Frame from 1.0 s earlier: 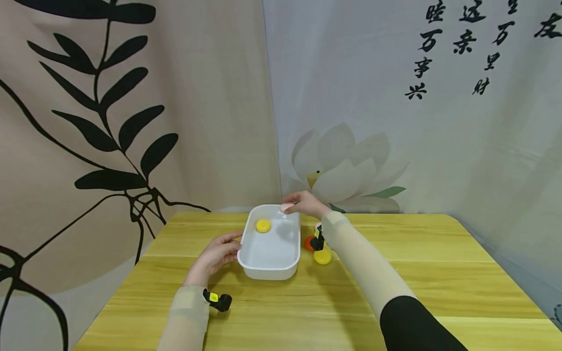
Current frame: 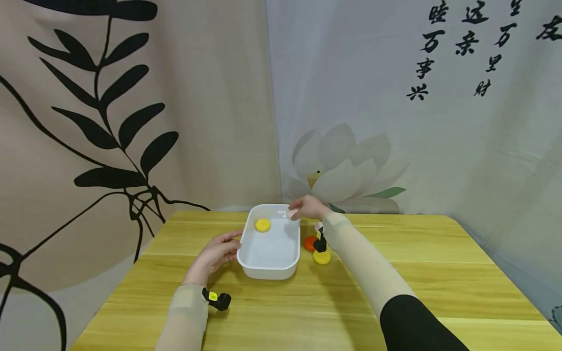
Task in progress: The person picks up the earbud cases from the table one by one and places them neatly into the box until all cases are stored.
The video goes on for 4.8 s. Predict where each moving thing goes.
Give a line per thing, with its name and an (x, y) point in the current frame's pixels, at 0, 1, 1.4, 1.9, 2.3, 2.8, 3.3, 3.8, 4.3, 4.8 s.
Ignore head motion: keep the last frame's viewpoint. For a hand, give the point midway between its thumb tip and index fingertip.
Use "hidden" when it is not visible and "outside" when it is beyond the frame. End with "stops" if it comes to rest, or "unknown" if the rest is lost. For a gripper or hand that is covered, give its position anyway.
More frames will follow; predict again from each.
pink round earbud case: (292, 214) (287, 227) stops
right hand: (284, 214) (288, 212) (290, 208) (296, 204) (308, 199) (321, 196) (332, 203) (333, 211) (331, 215) (329, 217)

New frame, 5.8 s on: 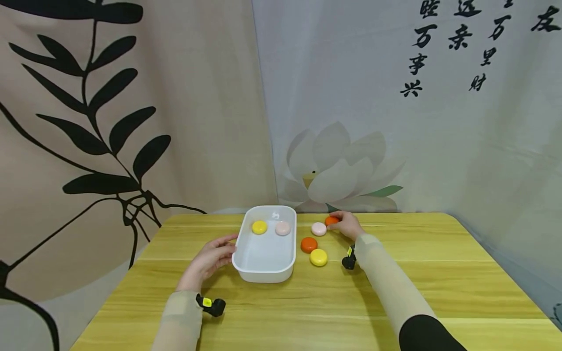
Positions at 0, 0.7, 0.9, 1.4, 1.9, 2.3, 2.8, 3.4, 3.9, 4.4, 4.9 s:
orange round earbud case: (332, 222) (333, 222) (334, 221) (341, 218) (345, 212) (341, 210) (340, 212) (343, 214) (343, 211) (339, 210) (334, 208)
right hand: (324, 220) (325, 220) (326, 219) (332, 217) (336, 211) (332, 208) (331, 210) (335, 212) (333, 210) (329, 209) (324, 207)

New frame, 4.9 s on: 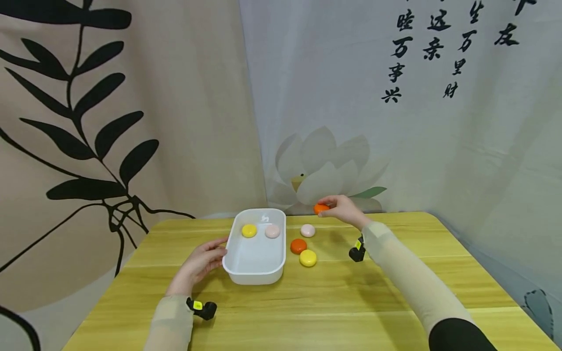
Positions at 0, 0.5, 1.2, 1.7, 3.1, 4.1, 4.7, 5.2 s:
orange round earbud case: (321, 209) (317, 207) (313, 203) (309, 200) (297, 195) (288, 195) (283, 195) (281, 196)
right hand: (313, 208) (308, 206) (304, 203) (300, 199) (288, 195) (279, 195) (274, 196) (272, 197)

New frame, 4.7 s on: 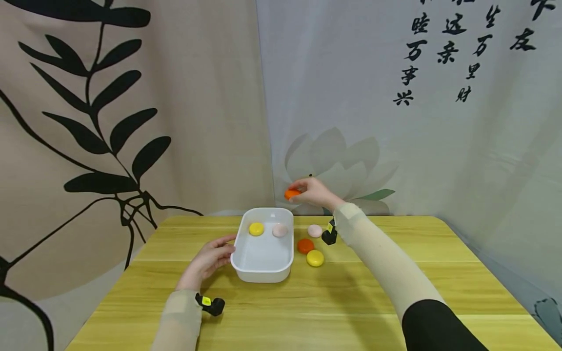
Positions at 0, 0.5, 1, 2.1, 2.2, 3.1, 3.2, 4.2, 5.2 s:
orange round earbud case: (292, 195) (290, 196) (287, 197) (277, 202) (276, 202) (267, 207) (266, 207) (260, 211) (253, 214)
right hand: (284, 195) (281, 197) (278, 198) (268, 203) (268, 204) (258, 207) (257, 208) (252, 212) (245, 215)

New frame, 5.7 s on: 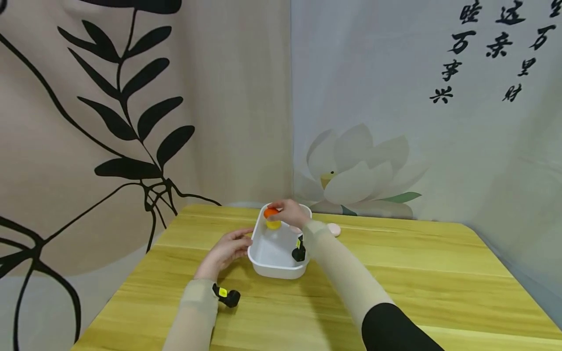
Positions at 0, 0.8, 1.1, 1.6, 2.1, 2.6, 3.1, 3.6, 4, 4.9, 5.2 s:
orange round earbud case: (271, 214) (269, 224) (268, 226) (271, 235) stops
right hand: (263, 214) (262, 224) (262, 226) (263, 226) (263, 222) (277, 213) (304, 213) (326, 232) (329, 246) (324, 256) (323, 256)

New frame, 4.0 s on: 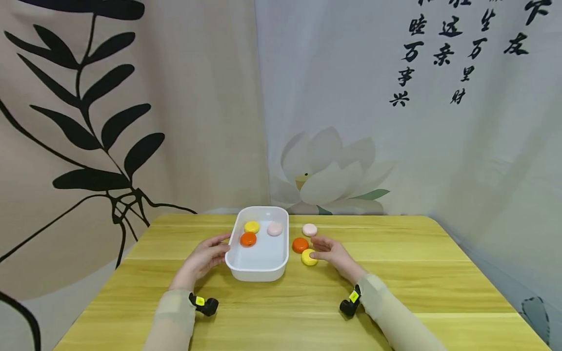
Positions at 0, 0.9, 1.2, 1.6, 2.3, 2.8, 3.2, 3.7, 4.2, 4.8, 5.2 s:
yellow round earbud case: (309, 256) (310, 257) (310, 257) (310, 256) (314, 250) (317, 242) (317, 236) (318, 224) (319, 218) (319, 212) (317, 209)
right hand: (305, 246) (301, 255) (300, 255) (300, 254) (305, 248) (308, 240) (307, 233) (309, 222) (309, 217) (309, 211) (307, 208)

